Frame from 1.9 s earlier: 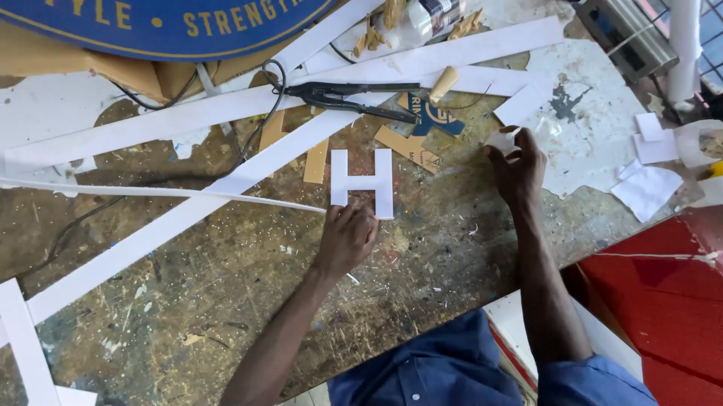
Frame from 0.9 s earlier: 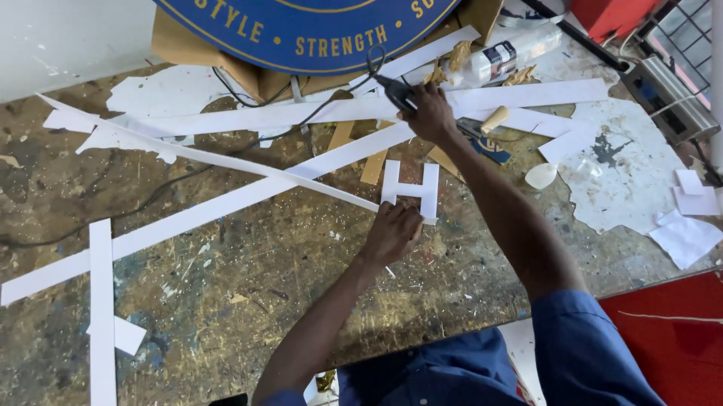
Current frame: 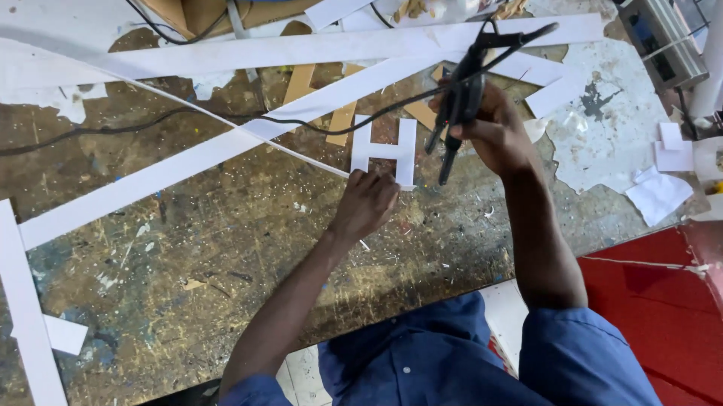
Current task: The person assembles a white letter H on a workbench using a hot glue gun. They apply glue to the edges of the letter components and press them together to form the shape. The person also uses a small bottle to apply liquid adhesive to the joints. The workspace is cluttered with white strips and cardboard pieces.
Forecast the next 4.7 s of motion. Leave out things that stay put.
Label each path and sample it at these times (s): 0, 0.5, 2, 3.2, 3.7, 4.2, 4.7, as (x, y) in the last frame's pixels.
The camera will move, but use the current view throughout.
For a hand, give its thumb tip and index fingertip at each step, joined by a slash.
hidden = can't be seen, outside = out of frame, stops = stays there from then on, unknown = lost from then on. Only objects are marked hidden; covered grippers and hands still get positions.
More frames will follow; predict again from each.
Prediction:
black corded flat iron: (461, 99) (454, 144) (447, 116) (441, 111) (440, 115) (442, 133) (441, 136)
white letter H: (383, 151) (382, 149) (386, 135) stops
long flexible white strip: (203, 111) (217, 117) (242, 127) (241, 131) (237, 130) (227, 118) (216, 115)
left hand: (389, 198)/(396, 188) (391, 189)/(391, 192) (400, 169)/(402, 175) (405, 171)/(404, 175) (408, 172)/(405, 175) (403, 160)/(403, 165) (408, 163)/(407, 157)
right hand: (453, 131)/(447, 103) (426, 179)/(440, 136) (433, 162)/(443, 116) (430, 168)/(436, 112) (427, 170)/(433, 119) (425, 175)/(435, 134) (416, 171)/(424, 143)

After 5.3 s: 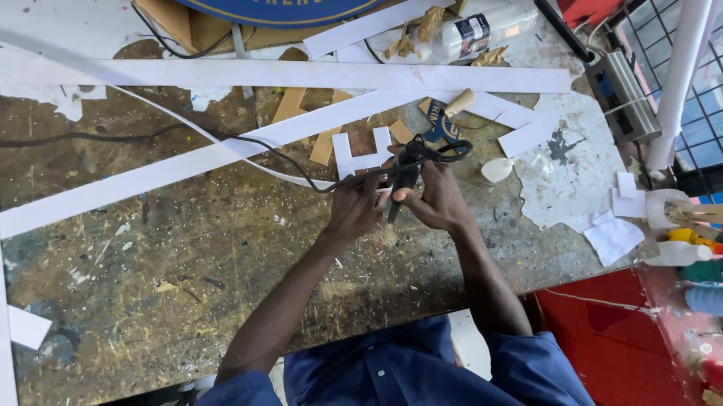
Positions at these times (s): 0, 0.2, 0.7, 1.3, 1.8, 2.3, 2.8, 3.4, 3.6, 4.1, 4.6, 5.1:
black corded flat iron: (407, 171) (408, 173) (413, 173) (406, 176) (406, 176) (404, 178) (401, 176) (403, 176) (403, 175) (423, 95) (436, 111) (436, 111)
long flexible white strip: (192, 124) (191, 125) (195, 127) (195, 125) (201, 130) (196, 130) (198, 124) (194, 123) (191, 123) (194, 123) (213, 127) (228, 129)
left hand: (390, 190)/(382, 178) (389, 192)/(384, 181) (387, 191)/(381, 179) (386, 194)/(384, 183) (387, 195)/(388, 182) (387, 195)/(389, 172) (386, 194)/(392, 170) (387, 189)/(374, 178) (386, 191)/(367, 187) (382, 191)/(376, 176) (366, 191)/(369, 183) (363, 187)/(368, 181)
right hand: (393, 192)/(399, 145) (394, 187)/(394, 149) (394, 182)/(393, 145) (396, 185)/(399, 141) (400, 185)/(400, 147) (401, 187)/(398, 151) (398, 193)/(397, 160) (396, 191)/(400, 151) (401, 194)/(403, 165) (408, 104)/(435, 58) (403, 184)/(392, 183) (404, 183)/(395, 181)

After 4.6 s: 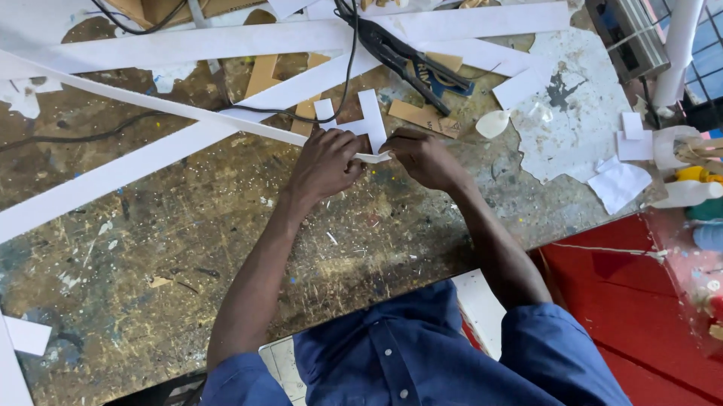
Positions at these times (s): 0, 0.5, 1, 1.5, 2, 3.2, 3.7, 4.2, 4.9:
long flexible white strip: (175, 108) (193, 109) (195, 109) (200, 109) (204, 109) (208, 111) stops
left hand: (353, 162)/(356, 153) (350, 158)/(355, 151) (351, 159)/(357, 149) (350, 158)/(356, 152) (349, 159)/(356, 154) (350, 156)/(356, 152) (354, 160)/(358, 148) (354, 161)/(357, 148) (369, 163)/(366, 143)

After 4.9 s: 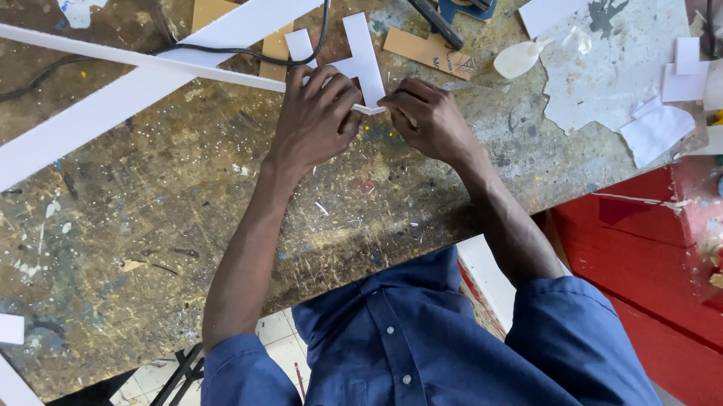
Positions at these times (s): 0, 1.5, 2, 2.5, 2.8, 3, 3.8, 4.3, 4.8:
long flexible white strip: (141, 60) (147, 47) (154, 46) (172, 28) (184, 22) (195, 22) (212, 21) (231, 22) (260, 25)
left hand: (359, 116)/(355, 90) (341, 102)/(371, 107) (314, 72)/(327, 65) (342, 78)/(362, 72) (347, 91)/(366, 74) (349, 83)/(365, 75) (356, 93)/(365, 87) stops

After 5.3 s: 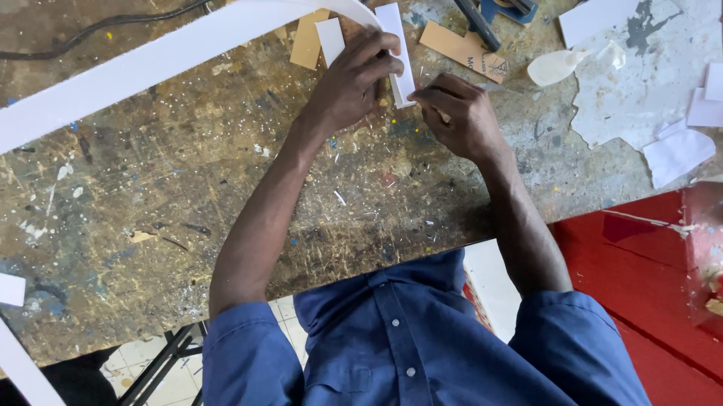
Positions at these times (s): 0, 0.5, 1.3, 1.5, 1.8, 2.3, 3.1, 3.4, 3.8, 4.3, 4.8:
white letter H: (367, 61) (368, 63) (368, 65) (367, 64) (367, 64) (370, 63) (373, 58) (372, 59) (370, 63) (368, 72) (357, 94)
long flexible white strip: (322, 2) outside outside outside outside outside outside outside outside outside outside
left hand: (383, 78)/(397, 74) (383, 85)/(406, 67) (375, 75)/(411, 59) (378, 85)/(414, 53) (385, 78)/(406, 56) (384, 67)/(405, 51) (379, 70)/(409, 54) (378, 65)/(407, 54) (382, 73)/(405, 54) (384, 77)/(400, 58) (377, 85)/(388, 73)
right hand: (423, 99)/(413, 97) (423, 99)/(413, 97) (425, 101)/(414, 98) (425, 101)/(413, 99) (424, 101)/(414, 98) (426, 100)/(417, 100) (426, 97)/(417, 98) (425, 98)/(415, 98) (425, 100)/(415, 96) (426, 101)/(416, 98) (432, 108)/(419, 82)

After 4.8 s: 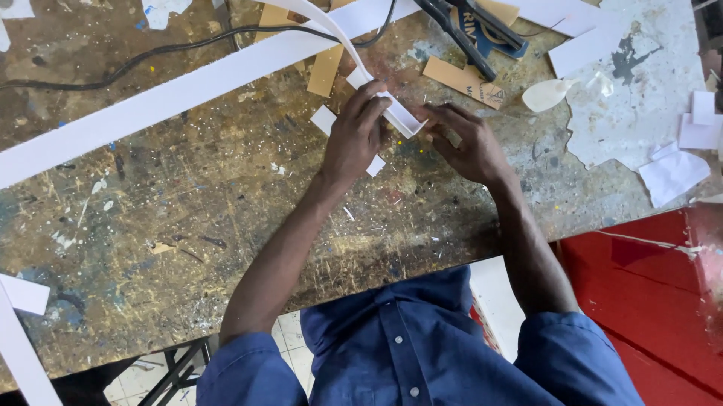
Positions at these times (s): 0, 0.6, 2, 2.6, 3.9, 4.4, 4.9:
white letter H: (364, 122) (377, 134) (384, 155) (383, 151) (384, 155) stops
long flexible white strip: (296, 5) outside (182, 222) (210, 193) (199, 216) stops
left hand: (382, 114)/(391, 103) (300, 54)/(320, 17) (365, 152)/(391, 134) (374, 133)/(401, 134) (380, 153)/(395, 148) (381, 152)/(399, 142) (382, 144)/(401, 129)
right hand: (431, 133)/(418, 110) (377, 185)/(379, 175) (412, 192)/(407, 197) (413, 187)/(405, 194) (389, 182)/(393, 158) (395, 186)/(400, 155) (399, 188)/(400, 169)

